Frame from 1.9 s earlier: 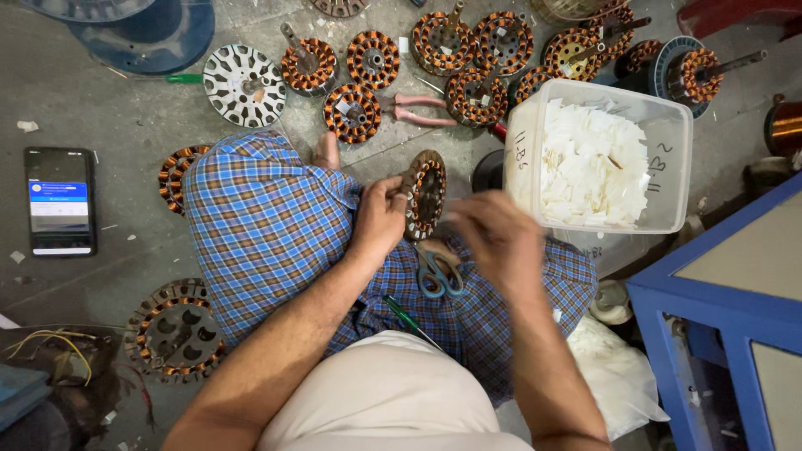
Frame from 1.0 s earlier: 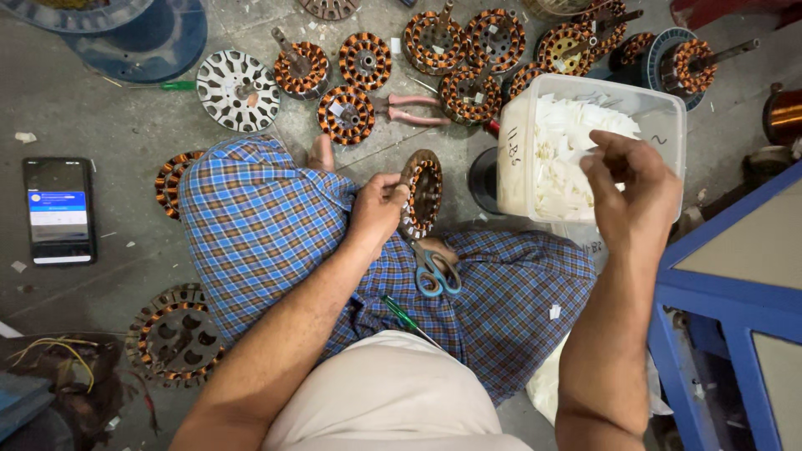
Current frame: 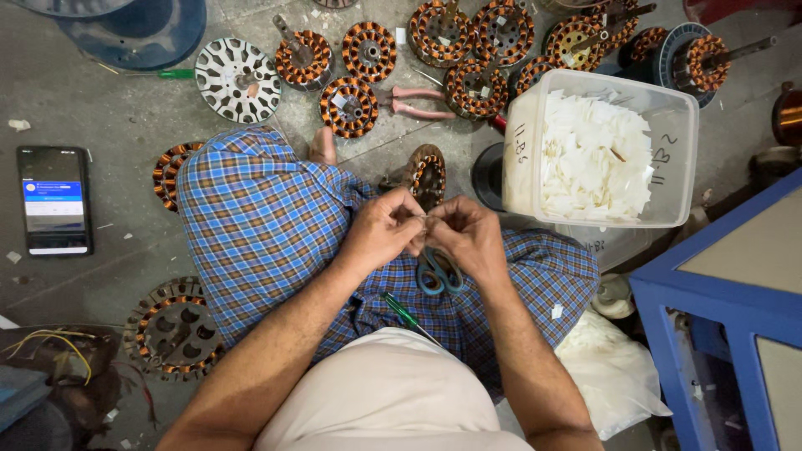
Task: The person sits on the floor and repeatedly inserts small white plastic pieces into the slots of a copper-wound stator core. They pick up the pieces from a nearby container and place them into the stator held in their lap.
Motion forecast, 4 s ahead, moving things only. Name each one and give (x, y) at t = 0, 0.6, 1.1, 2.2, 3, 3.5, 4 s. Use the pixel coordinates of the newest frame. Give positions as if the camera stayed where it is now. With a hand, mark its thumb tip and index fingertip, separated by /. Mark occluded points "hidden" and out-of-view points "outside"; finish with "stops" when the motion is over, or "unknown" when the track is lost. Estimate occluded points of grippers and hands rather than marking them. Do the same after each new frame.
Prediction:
small white plastic piece: (426, 219) (413, 182) (411, 182) hidden hidden hidden hidden
left hand: (422, 220)/(420, 218) (408, 195)/(398, 181) (407, 199)/(400, 183) (415, 170)/(406, 164) (404, 179)/(399, 171) (422, 218)/(428, 209) (421, 222)/(420, 220)
right hand: (431, 221)/(433, 216) (419, 194)/(421, 182) (414, 191)/(418, 173) (566, 172)/(581, 156) (571, 175)/(582, 159) (434, 222)/(448, 178) (429, 224)/(433, 224)

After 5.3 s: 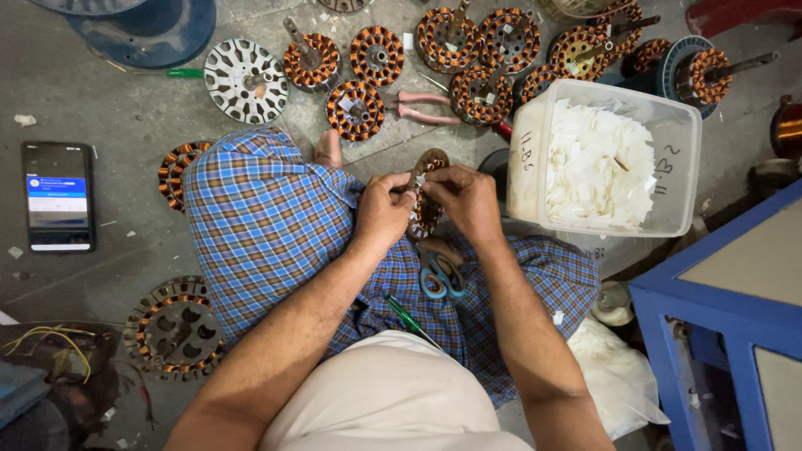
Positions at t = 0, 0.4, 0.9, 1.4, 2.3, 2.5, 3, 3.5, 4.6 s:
small white plastic piece: hidden hidden hidden hidden hidden (447, 201) (429, 216) (420, 183) (414, 179)
left hand: (413, 193)/(409, 179) (413, 196)/(408, 179) (420, 170)/(414, 162) (413, 186)/(409, 176) (416, 180)/(412, 170) (431, 205)/(434, 196) (426, 216)/(424, 213) (413, 188)/(410, 179) (413, 192)/(406, 179)
right hand: (426, 186)/(431, 174) (423, 191)/(424, 175) (564, 176)/(581, 149) (566, 165)/(584, 140) (580, 180)/(605, 149) (461, 207)/(464, 197) (434, 217)/(436, 214) (428, 193)/(431, 182) (419, 183)/(423, 171)

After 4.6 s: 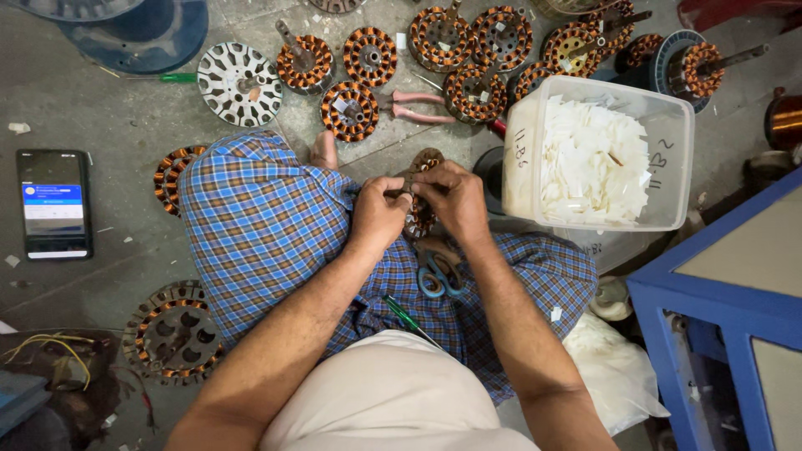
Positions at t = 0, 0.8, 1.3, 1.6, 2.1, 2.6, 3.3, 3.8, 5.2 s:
small white plastic piece: hidden hidden hidden hidden hidden (459, 219) (438, 217) (426, 224) (410, 186)
left hand: (409, 197)/(402, 184) (405, 195)/(399, 184) (419, 161)/(414, 161) (412, 175)/(410, 168) (401, 174)/(401, 167) (432, 216)/(435, 225) (432, 221)/(434, 218) (421, 218)/(419, 217) (407, 199)/(399, 183)
right hand: (415, 188)/(419, 176) (413, 191)/(417, 180) (573, 170)/(587, 153) (557, 170)/(568, 155) (582, 165)/(600, 150) (456, 235)/(476, 191) (440, 224)/(442, 221) (429, 233)/(429, 217) (416, 198)/(418, 183)

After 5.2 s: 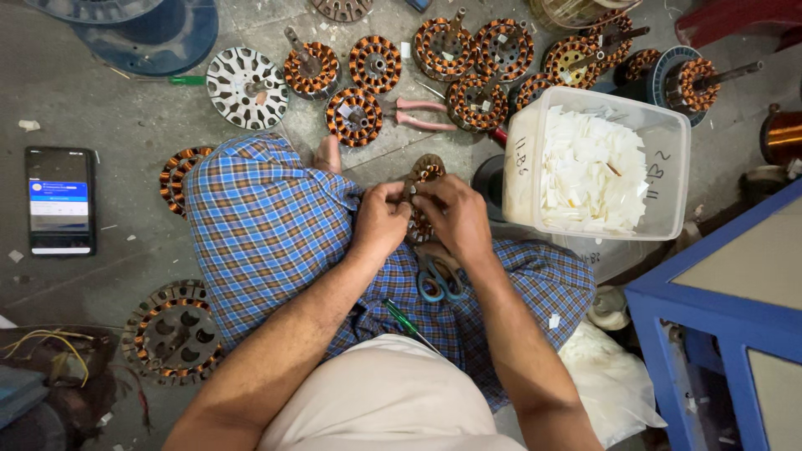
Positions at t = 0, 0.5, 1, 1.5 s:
left hand: (409, 203)/(402, 187) (423, 174)/(419, 167) (415, 195)/(413, 182) (414, 189)/(410, 181)
right hand: (418, 202)/(421, 187) (561, 188)/(578, 164) (572, 178)/(579, 162) (540, 205)/(549, 190)

